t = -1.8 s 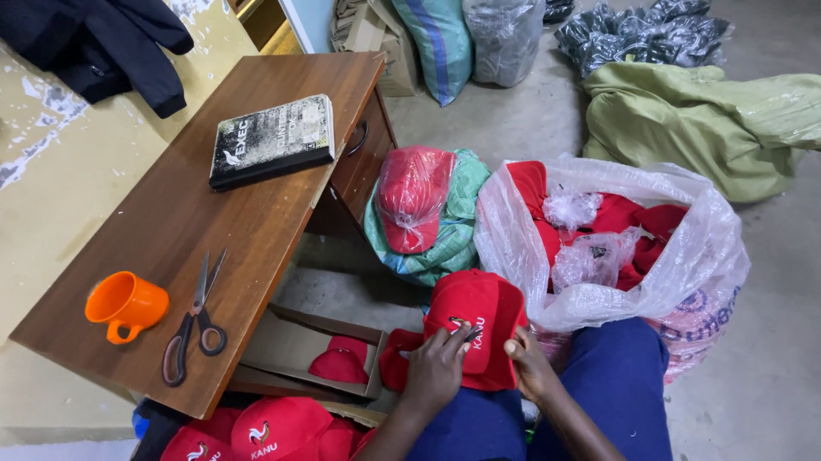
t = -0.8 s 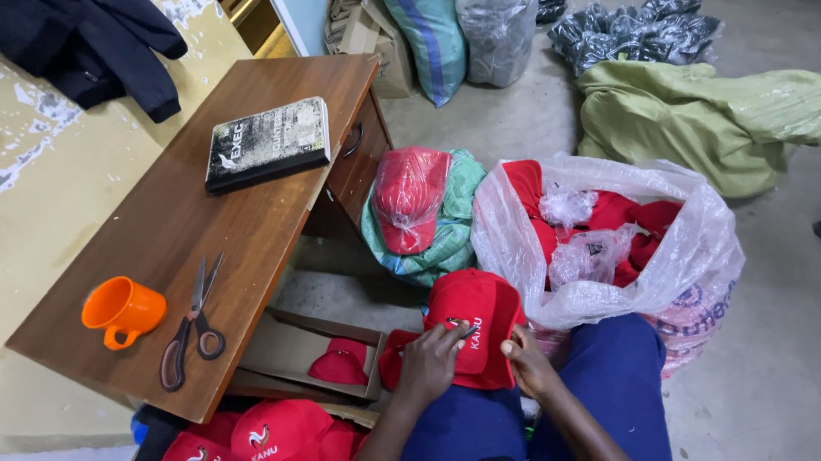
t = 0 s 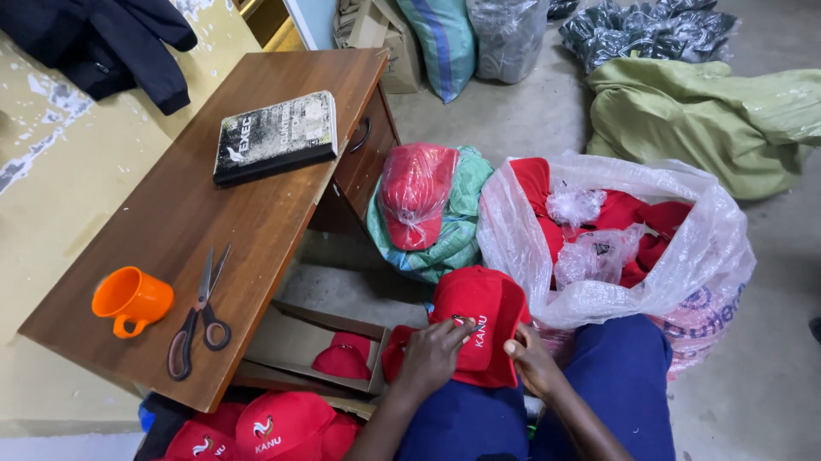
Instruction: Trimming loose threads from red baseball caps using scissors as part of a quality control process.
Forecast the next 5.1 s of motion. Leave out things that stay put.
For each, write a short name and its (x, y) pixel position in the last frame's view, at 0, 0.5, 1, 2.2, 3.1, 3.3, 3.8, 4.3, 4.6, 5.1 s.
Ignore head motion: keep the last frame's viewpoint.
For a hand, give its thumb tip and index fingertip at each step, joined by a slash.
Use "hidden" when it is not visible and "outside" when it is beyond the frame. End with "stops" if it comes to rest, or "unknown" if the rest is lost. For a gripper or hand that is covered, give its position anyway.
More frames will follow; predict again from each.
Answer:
red KANU baseball cap: (478, 323) (478, 323) (479, 323) (480, 324) (478, 324) (479, 326) (480, 325) (490, 321) (486, 314) (385, 323)
small purple thread snips: (470, 329) (469, 331) (470, 332) (469, 345) (469, 341) (470, 343) (471, 341) (466, 335) (448, 363) (417, 384)
left hand: (461, 338)/(474, 323) (463, 342)/(473, 319) (461, 339)/(472, 318) (462, 352)/(473, 328) (461, 351)/(474, 332) (459, 351)/(475, 333) (457, 352)/(476, 332) (465, 353)/(474, 330) (470, 371)/(455, 327) (398, 380)/(394, 354)
right hand: (507, 344)/(487, 316) (510, 340)/(480, 314) (509, 341)/(485, 318) (516, 331)/(486, 312) (511, 330)/(488, 317) (513, 329)/(487, 314) (515, 330)/(485, 316) (526, 322)/(499, 310) (529, 327)/(508, 304) (481, 345)/(475, 330)

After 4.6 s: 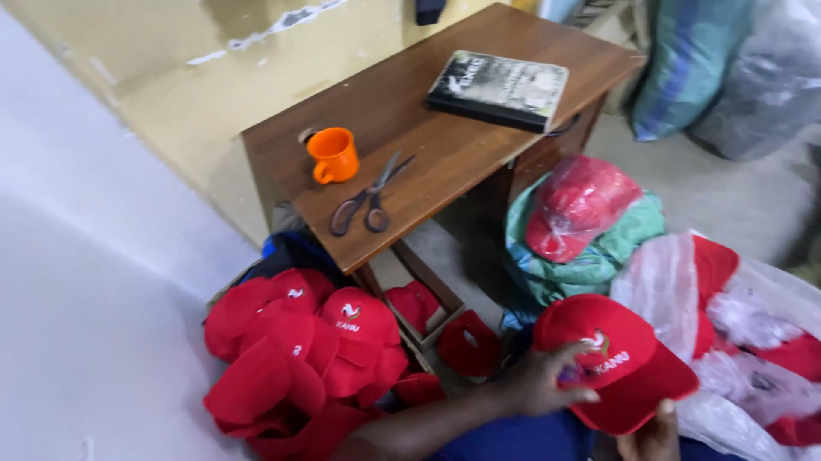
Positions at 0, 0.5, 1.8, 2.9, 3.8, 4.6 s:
red KANU baseball cap: (612, 359) (527, 303) (277, 270) stops
red KANU baseball cap: hidden (607, 335) (591, 380) (571, 380) (574, 377) (578, 379)
small purple thread snips: (571, 375) (541, 373) (565, 336) (541, 319) (570, 356) (578, 365)
left hand: (593, 397)/(596, 349) (523, 357)/(534, 334) (562, 337)/(577, 324) (550, 318)/(560, 312) (586, 363)/(587, 341) (592, 374)/(593, 348)
right hand: (668, 400)/(649, 364) (595, 381)/(592, 365) (612, 429)/(605, 409) (611, 417)/(623, 394) (606, 396)/(610, 398) (598, 392)/(597, 402)

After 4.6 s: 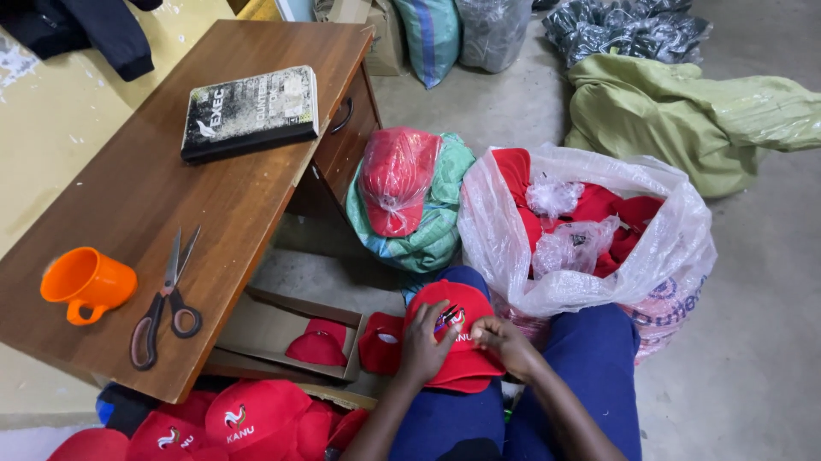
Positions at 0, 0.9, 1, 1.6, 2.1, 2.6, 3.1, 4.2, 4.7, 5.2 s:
red KANU baseball cap: (454, 332) (452, 331) (452, 331) (448, 330) (449, 330) (449, 329) (448, 328) (496, 297) (466, 316) (461, 321)
small purple thread snips: (444, 324) (456, 333) (444, 329) (439, 330) (442, 339) (450, 340) (439, 333) (479, 388) (452, 362) (449, 331)
left hand: (456, 325)/(448, 301) (453, 332)/(460, 328) (451, 336)/(450, 315) (444, 333)/(444, 313) (442, 341)/(447, 320) (441, 345)/(452, 333) (441, 337)/(449, 325) (488, 370)/(486, 345) (469, 378)/(498, 360) (459, 339)/(447, 301)
right hand: (472, 333)/(476, 341) (481, 332)/(481, 334) (489, 322)/(488, 325) (467, 342)/(461, 331) (466, 332)/(468, 337) (469, 332)/(469, 335) (479, 316)/(480, 328) (522, 345)/(503, 313) (504, 344)/(479, 318) (500, 322)/(474, 309)

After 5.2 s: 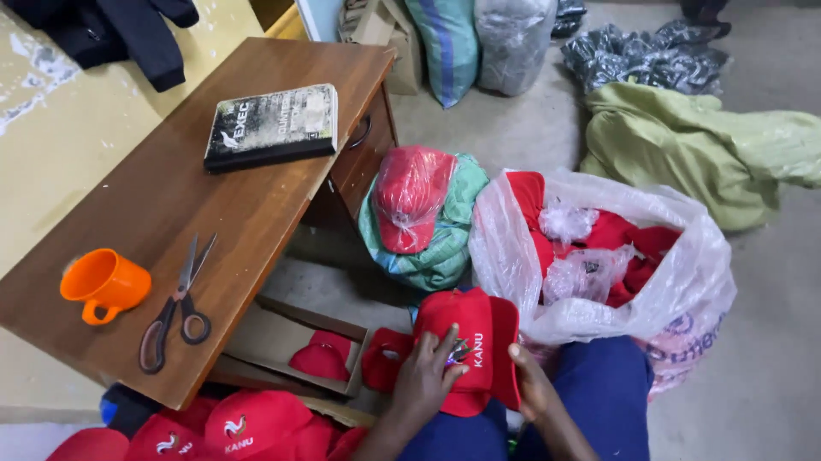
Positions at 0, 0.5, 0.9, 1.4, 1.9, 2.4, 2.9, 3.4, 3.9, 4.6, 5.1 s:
left hand: (465, 362)/(455, 322) (462, 364)/(462, 337) (459, 364)/(462, 337) (450, 362)/(462, 340) (456, 363)/(464, 338) (454, 364)/(460, 337) (457, 365)/(464, 338) (460, 365)/(464, 338) (460, 364)/(466, 341) (457, 363)/(468, 340) (449, 359)/(465, 340)
right hand: (508, 346)/(481, 331) (504, 352)/(488, 330) (502, 354)/(486, 327) (500, 356)/(487, 328) (502, 359)/(490, 326) (517, 353)/(498, 315) stops

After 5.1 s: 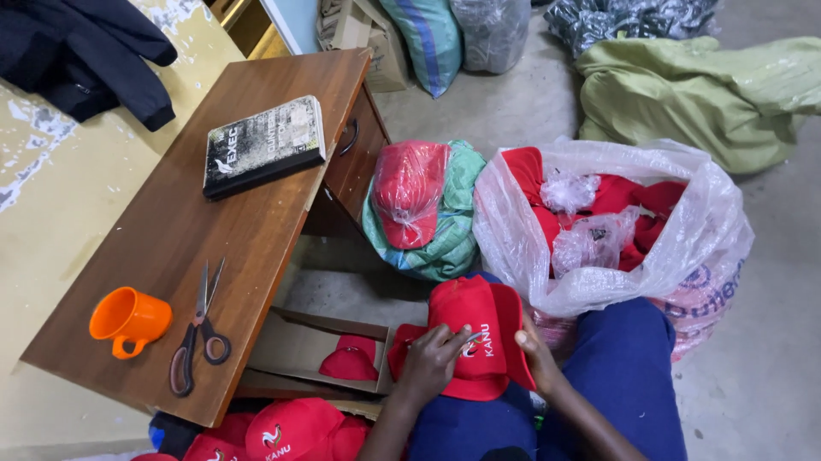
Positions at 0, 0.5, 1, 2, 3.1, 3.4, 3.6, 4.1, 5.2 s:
small purple thread snips: (468, 338) (477, 345) (476, 350) (478, 346) (480, 351) (481, 351) (480, 350) (487, 343) (455, 332)
left hand: (456, 346)/(468, 326) (477, 360)/(474, 336) (473, 358)/(475, 333) (475, 358)/(479, 331) (479, 361)/(481, 336) (479, 360)/(480, 336) (481, 359)/(480, 338) (491, 355)/(486, 337) (453, 346)/(462, 326)
right hand: (516, 333)/(500, 296) (510, 324)/(489, 313) (510, 325)/(495, 314) (513, 321)/(492, 315) (522, 312)/(493, 305) (521, 311)/(492, 305) (519, 312)/(490, 308) (520, 313)/(489, 309) (527, 313)/(495, 306)

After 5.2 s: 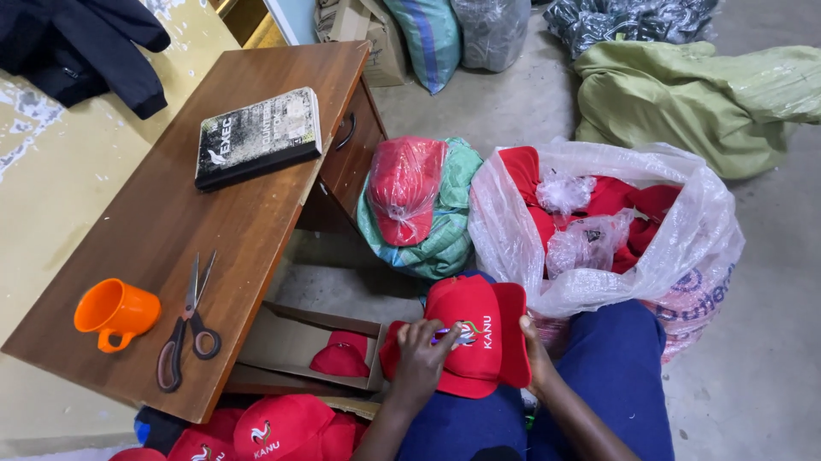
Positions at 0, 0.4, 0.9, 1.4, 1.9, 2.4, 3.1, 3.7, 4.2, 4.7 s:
right hand: (522, 314)/(490, 306) (522, 316)/(491, 306) (519, 319)/(487, 308) (513, 328)/(487, 306) (512, 327)/(484, 306) (506, 329)/(484, 308) stops

